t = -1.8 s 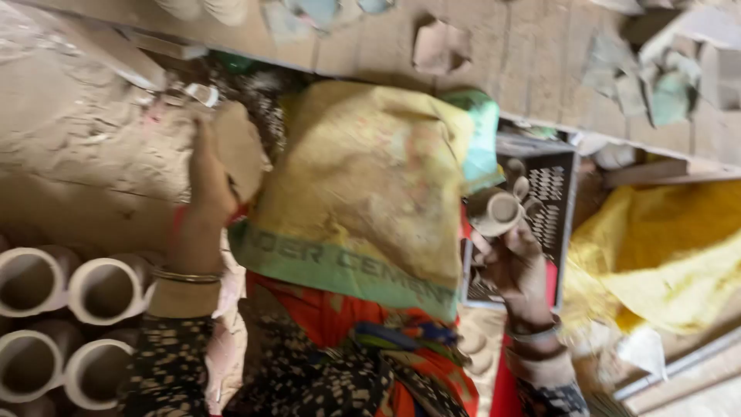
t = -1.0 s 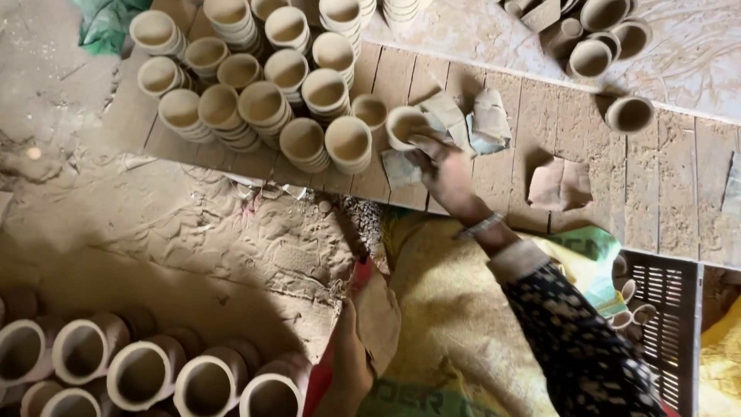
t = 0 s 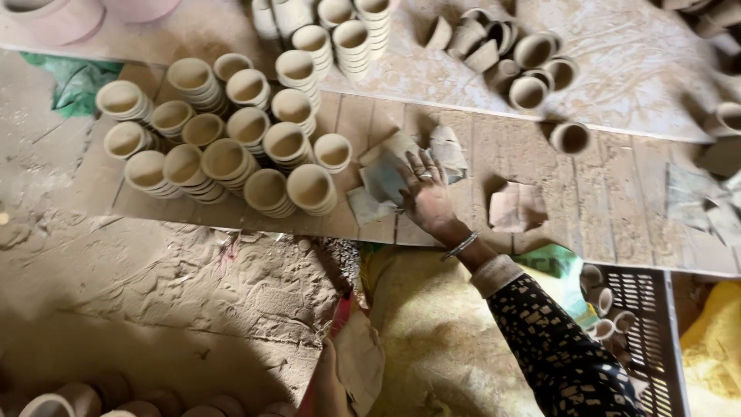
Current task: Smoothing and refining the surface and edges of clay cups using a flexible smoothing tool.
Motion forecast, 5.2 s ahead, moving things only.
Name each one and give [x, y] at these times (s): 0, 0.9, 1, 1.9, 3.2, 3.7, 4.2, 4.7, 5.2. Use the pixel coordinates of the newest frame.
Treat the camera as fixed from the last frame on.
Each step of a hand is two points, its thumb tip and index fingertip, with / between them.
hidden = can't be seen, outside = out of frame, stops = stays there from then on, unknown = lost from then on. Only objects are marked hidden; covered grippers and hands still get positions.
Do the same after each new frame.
small ribbed clay cup: hidden hidden hidden [512, 120] [508, 230] [506, 253] [519, 252] [524, 272] [508, 277]
flexible brown sanding sheet: [359, 359] [359, 332] [367, 333] [373, 336] [382, 322] stops
left hand: [315, 398]/[352, 377] [324, 309]/[352, 300] [332, 306]/[365, 297] [335, 313]/[371, 303] [353, 292]/[382, 287] [355, 292]/[385, 286] [355, 290]/[383, 287] stops
right hand: [402, 190]/[400, 164] [502, 206]/[521, 179] [495, 206]/[512, 176] [514, 132]/[511, 126] [518, 251]/[528, 244] [551, 241]/[509, 233] [546, 244]/[515, 243] [546, 254]/[503, 255] [531, 257]/[489, 259]

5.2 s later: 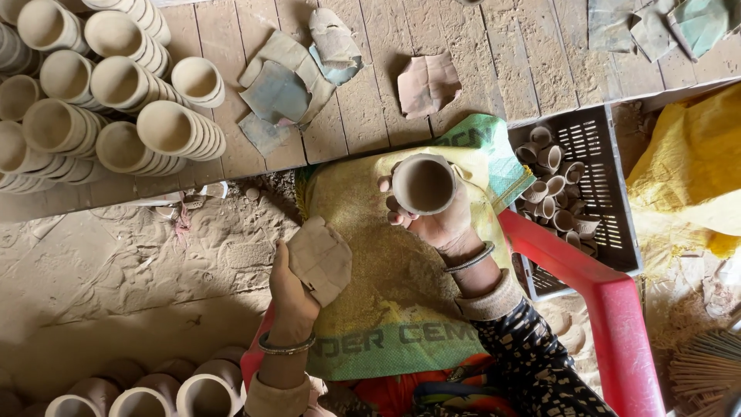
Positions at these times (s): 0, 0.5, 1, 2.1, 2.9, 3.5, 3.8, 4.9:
small ribbed clay cup: [424, 184] [439, 204] [464, 260] [542, 281] [533, 271] [555, 268] [564, 286] [522, 242]
flexible brown sanding sheet: [320, 261] [318, 259] [320, 267] [469, 261] [490, 286] [456, 282] [448, 295] [502, 271]
left hand: [278, 243]/[309, 229] [276, 242]/[307, 227] [277, 251]/[309, 234] [513, 298]/[523, 274] [512, 297]/[526, 284] [456, 293]/[462, 284] [450, 304]/[456, 281] [524, 284]/[520, 264]
right hand: [445, 155]/[399, 172] [441, 162]/[408, 205] [478, 216]/[422, 257] [568, 261]/[525, 257] [539, 261]/[522, 253] [584, 237]/[535, 247] [578, 251]/[536, 274] [538, 236]/[508, 232]

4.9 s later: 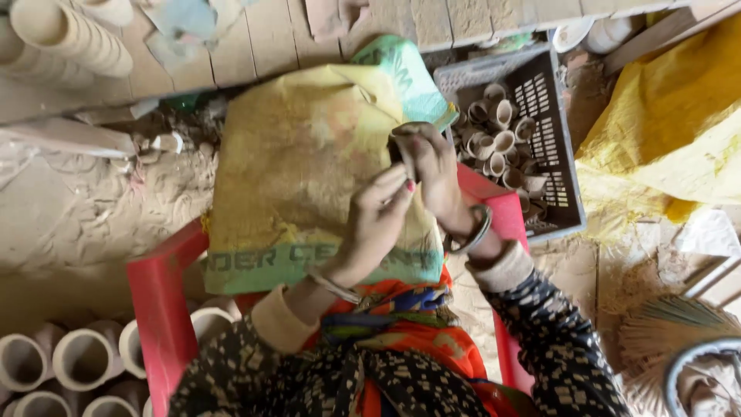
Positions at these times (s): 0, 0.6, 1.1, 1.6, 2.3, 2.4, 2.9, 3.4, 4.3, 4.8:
small ribbed clay cup: [411, 148] [414, 169] [416, 162] [441, 163] [406, 190] [401, 187] [403, 175] [401, 199] [418, 189] [413, 173]
flexible brown sanding sheet: [391, 177] [358, 167] [355, 130] [350, 189] [351, 185] [373, 201] [382, 196] [344, 155] [365, 185] [398, 192]
left hand: [411, 188]/[411, 173] [407, 202]/[420, 190] [392, 188]/[404, 177] [336, 187]/[356, 147] [400, 227]/[417, 197] [409, 227]/[417, 200] [406, 207]/[410, 183] [382, 207]/[403, 198] [419, 200]/[422, 204] [430, 209]/[431, 185]
right hand: [423, 139]/[399, 141] [416, 150]/[402, 149] [422, 146]/[406, 148] [465, 124]/[422, 137] [398, 184]/[393, 170] [410, 168]/[388, 174] [410, 168]/[394, 159] [403, 176]/[392, 188] [413, 179]/[413, 166] [428, 156]/[414, 169]

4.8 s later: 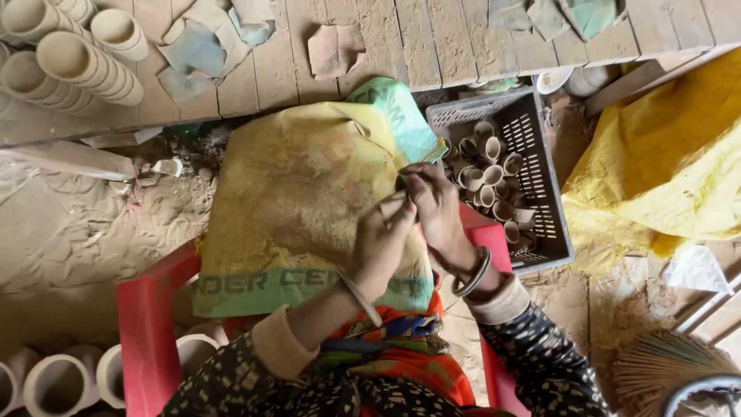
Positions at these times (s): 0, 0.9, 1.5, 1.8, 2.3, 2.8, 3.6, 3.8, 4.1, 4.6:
small ribbed clay cup: [410, 189] [445, 189] [416, 214] [406, 224] [391, 236] [392, 224] [393, 224] [393, 224] hidden hidden
flexible brown sanding sheet: [394, 206] [359, 197] [381, 203] [369, 215] [347, 237] [383, 245] [382, 245] [382, 245] [351, 232] hidden
left hand: [425, 223]/[426, 200] [372, 200]/[381, 166] [433, 276]/[472, 255] [413, 202]/[420, 174] [403, 218]/[408, 183] [369, 183]/[395, 174] [390, 194]/[404, 169] [388, 178]/[410, 169] [408, 223]/[409, 188] [393, 189]/[409, 176]
right hand: [424, 173]/[411, 185] [440, 190]/[432, 166] [446, 181]/[434, 174] [416, 189]/[422, 176] [398, 216]/[400, 206] [407, 207]/[393, 197] [403, 208]/[402, 206] [395, 210]/[395, 203] [406, 219]/[401, 221] [401, 214]/[402, 197]

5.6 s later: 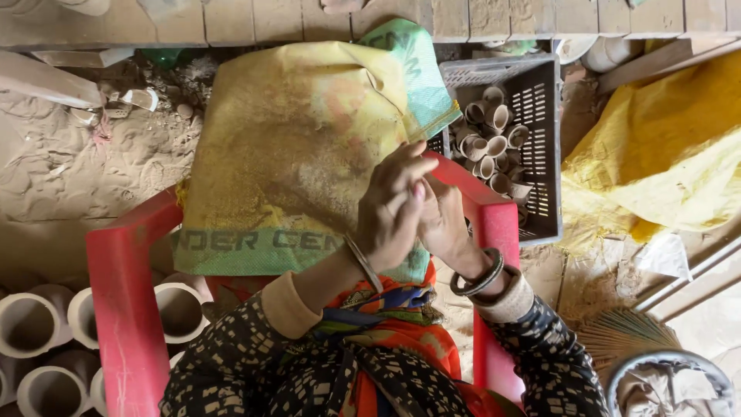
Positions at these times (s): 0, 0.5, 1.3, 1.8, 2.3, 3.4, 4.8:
small ribbed clay cup: hidden [443, 191] [429, 158] [381, 177] [403, 175] [414, 178] [394, 187]
flexible brown sanding sheet: hidden [375, 201] [365, 189] [359, 168] [333, 182] hidden [370, 176]
left hand: [417, 185]/[430, 165] [364, 156]/[393, 160] [345, 159]/[354, 134] [356, 160]/[371, 136] [405, 200]/[392, 151] [400, 183]/[399, 141] [340, 193]/[376, 147]
right hand: [421, 201]/[405, 198] [473, 168]/[437, 161] [474, 137]/[419, 126] [404, 187]/[394, 182] [399, 191]/[394, 180] [412, 193]/[402, 176] [393, 215]/[388, 193]

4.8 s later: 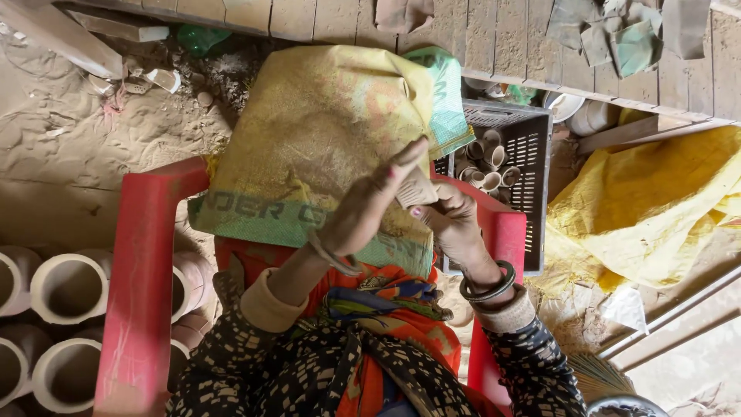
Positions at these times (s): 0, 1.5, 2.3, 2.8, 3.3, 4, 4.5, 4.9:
small ribbed clay cup: [417, 189] [413, 191] [406, 195] [405, 192] [404, 188] [399, 192] [395, 194] [419, 181]
flexible brown sanding sheet: [411, 166] [381, 190] hidden hidden [404, 143] [392, 155] [385, 162] [365, 177]
left hand: [388, 171]/[416, 144] [390, 139]/[401, 114] [416, 155]/[415, 115] [424, 177]/[428, 131] [373, 140]/[407, 121] [427, 188]/[429, 148] [367, 149]/[397, 133] [337, 153]/[368, 115]
right hand: [411, 215]/[411, 193] [415, 214]/[415, 205] [412, 215]/[410, 213] [408, 213]/[413, 208] [410, 216]/[412, 201] [410, 222]/[409, 213] [397, 227]/[399, 207] [422, 211]/[424, 187]

